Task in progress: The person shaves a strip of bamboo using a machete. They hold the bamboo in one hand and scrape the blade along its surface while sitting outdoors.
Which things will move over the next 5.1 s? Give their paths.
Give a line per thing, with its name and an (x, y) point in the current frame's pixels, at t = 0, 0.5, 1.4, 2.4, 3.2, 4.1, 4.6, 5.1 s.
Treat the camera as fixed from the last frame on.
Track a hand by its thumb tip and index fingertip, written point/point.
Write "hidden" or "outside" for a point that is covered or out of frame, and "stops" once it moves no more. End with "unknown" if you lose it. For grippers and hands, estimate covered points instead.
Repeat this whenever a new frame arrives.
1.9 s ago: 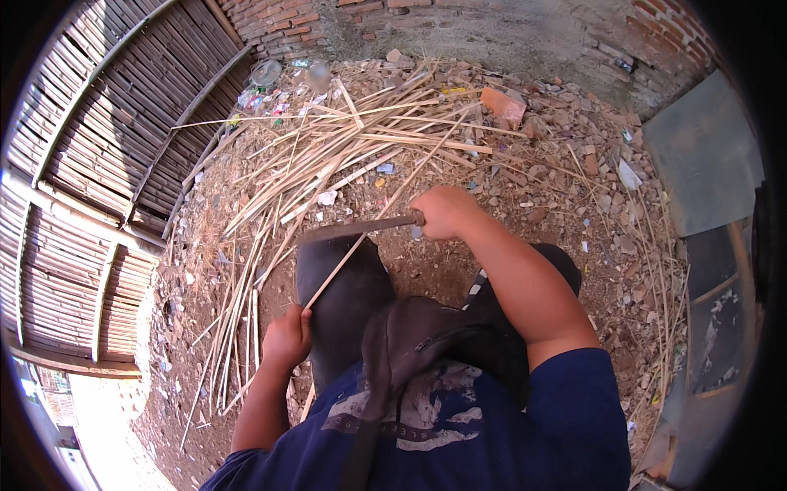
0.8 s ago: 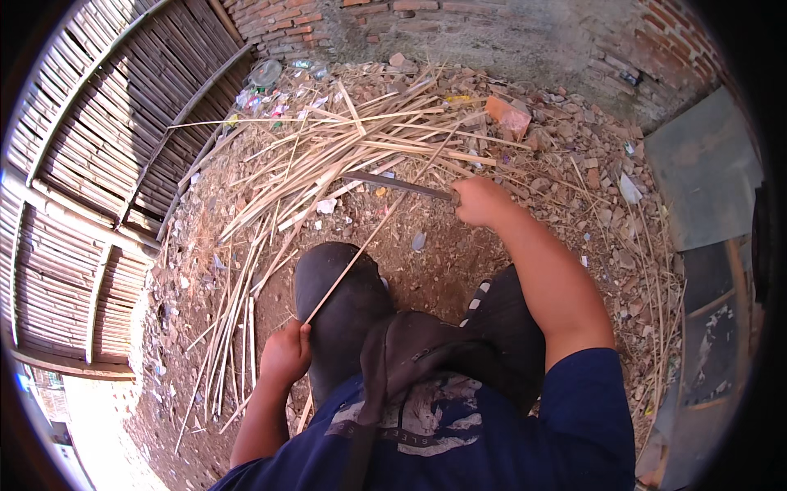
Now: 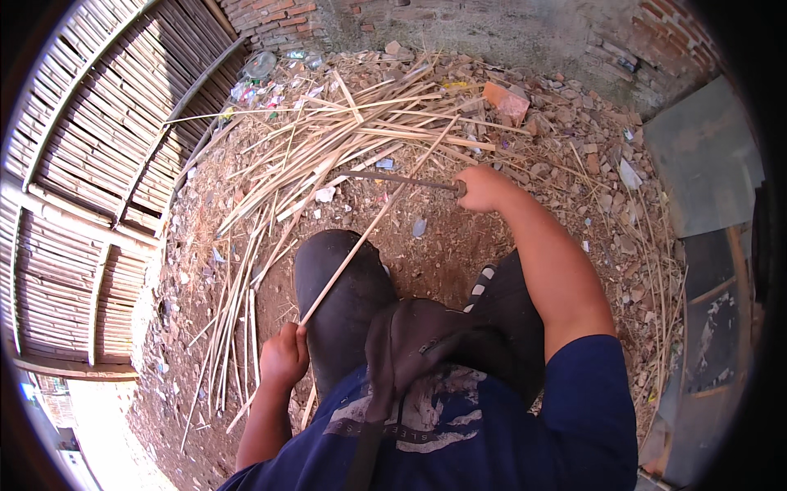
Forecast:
machete: (406, 180) (417, 151) (399, 180) (365, 204) (368, 196) (362, 230) (412, 161) (382, 196)
right hand: (462, 202)/(458, 197) (471, 187)/(467, 176) (459, 209)/(454, 203) (433, 223)/(432, 201) (426, 227)/(428, 209) (434, 227)/(432, 217) (453, 203)/(452, 198) (438, 220)/(436, 211)

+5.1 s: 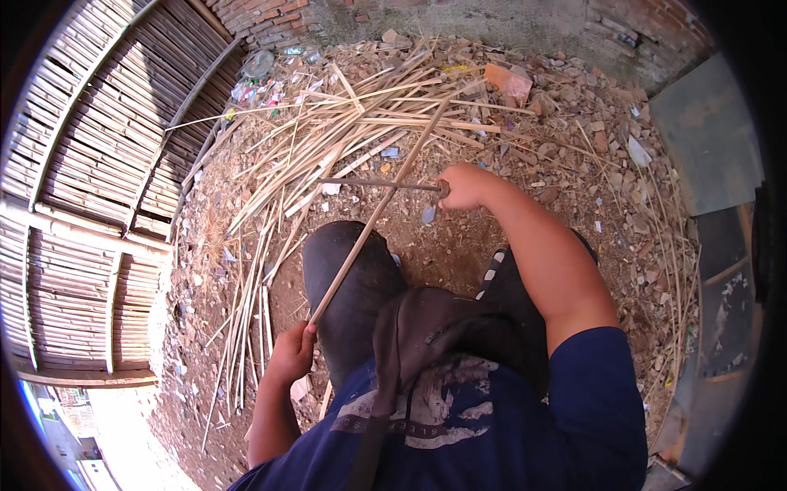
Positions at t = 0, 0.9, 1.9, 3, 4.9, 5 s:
machete: (386, 184) (424, 128) (388, 166) (365, 216) (407, 153) (406, 154)
right hand: (445, 206)/(442, 197) (462, 175)/(461, 165) (448, 196)/(447, 183) (442, 207)/(437, 199) (459, 185)/(457, 179) (457, 186)/(455, 179)

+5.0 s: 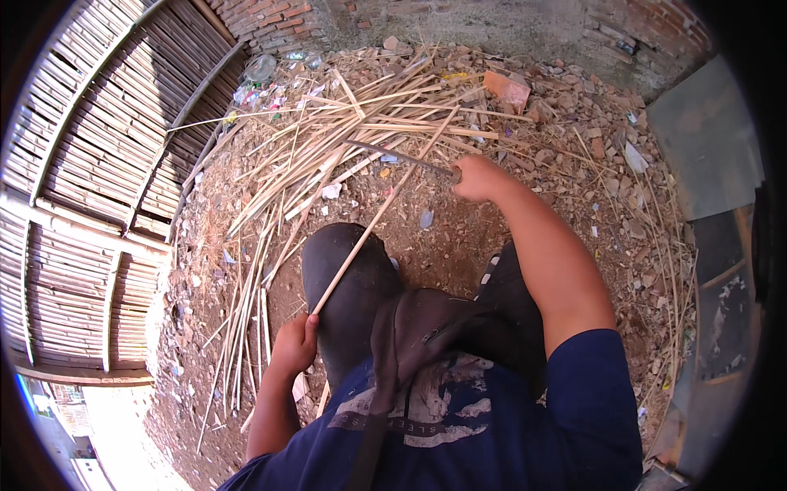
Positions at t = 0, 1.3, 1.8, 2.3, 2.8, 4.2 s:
machete: (406, 157) (395, 152) (398, 155) (398, 170) (372, 193) (420, 78)
long thin bamboo strip: (352, 255) (358, 243) (353, 251) (348, 271) (347, 269) (330, 243)
left hand: (314, 314)/(311, 329) (311, 322)/(311, 340) (306, 338)/(305, 355) (301, 343)/(295, 354) (302, 344)/(296, 356) (291, 318)/(288, 331)
right hand: (455, 189)/(454, 183) (450, 189)/(447, 182) (458, 192)/(453, 185) (462, 192)/(459, 184) (447, 205)/(443, 194) (462, 136)/(474, 125)

